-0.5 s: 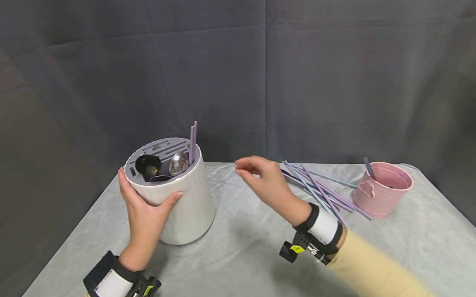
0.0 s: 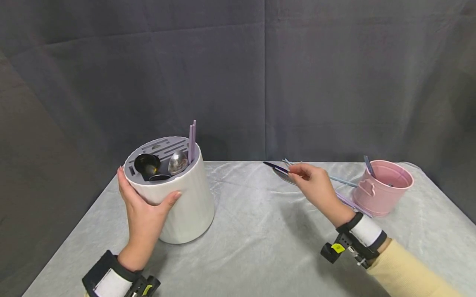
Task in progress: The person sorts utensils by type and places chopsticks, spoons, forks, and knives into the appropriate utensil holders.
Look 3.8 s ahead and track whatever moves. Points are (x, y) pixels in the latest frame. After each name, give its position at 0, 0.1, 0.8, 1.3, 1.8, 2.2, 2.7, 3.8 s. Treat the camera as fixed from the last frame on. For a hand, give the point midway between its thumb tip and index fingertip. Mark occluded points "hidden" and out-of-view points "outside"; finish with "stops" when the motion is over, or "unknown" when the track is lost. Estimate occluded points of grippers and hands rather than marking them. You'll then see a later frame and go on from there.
light blue chopstick: (288, 163) (288, 163) (288, 163) (308, 187) (308, 186) (307, 181) (315, 164) (277, 132)
right hand: (287, 171) (294, 172) (312, 188) (312, 194) (314, 193) (315, 191) (311, 174) (263, 149)

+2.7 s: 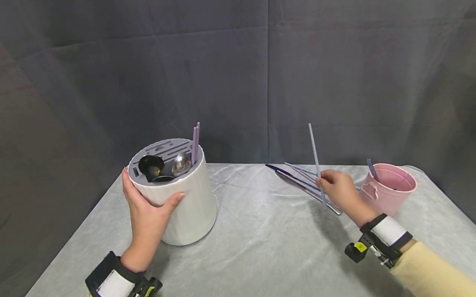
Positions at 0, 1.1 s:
light blue chopstick: (318, 167) (280, 135)
right hand: (313, 176) (266, 152)

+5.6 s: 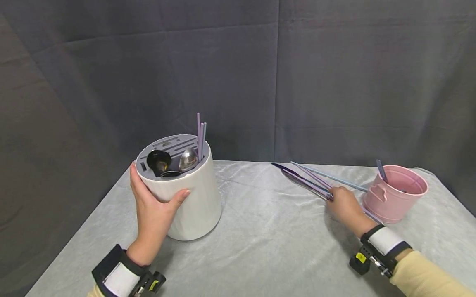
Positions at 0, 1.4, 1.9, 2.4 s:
lavender chopstick: (326, 186) (329, 190) (326, 181) (318, 165)
right hand: (325, 198) (329, 201) (326, 189) (309, 174)

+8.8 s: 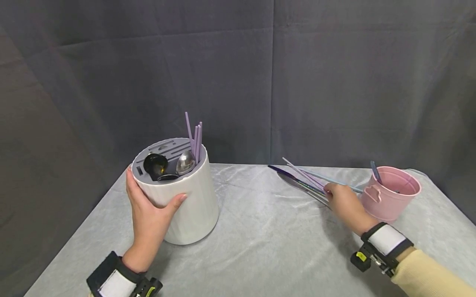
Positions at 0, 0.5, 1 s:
lavender chopstick: (314, 182) (301, 159) (279, 127)
right hand: (322, 192) (297, 175) (267, 149)

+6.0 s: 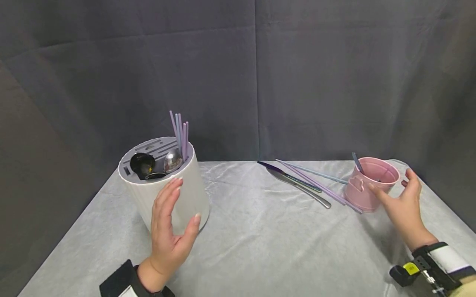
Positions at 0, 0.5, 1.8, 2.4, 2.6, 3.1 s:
silver table knife: (297, 186) (297, 186) (297, 186) (305, 191) (306, 191) (308, 198)
left hand: (193, 197) (234, 183) (293, 189) (299, 185) stops
right hand: (382, 175) (378, 168) (373, 170) stops

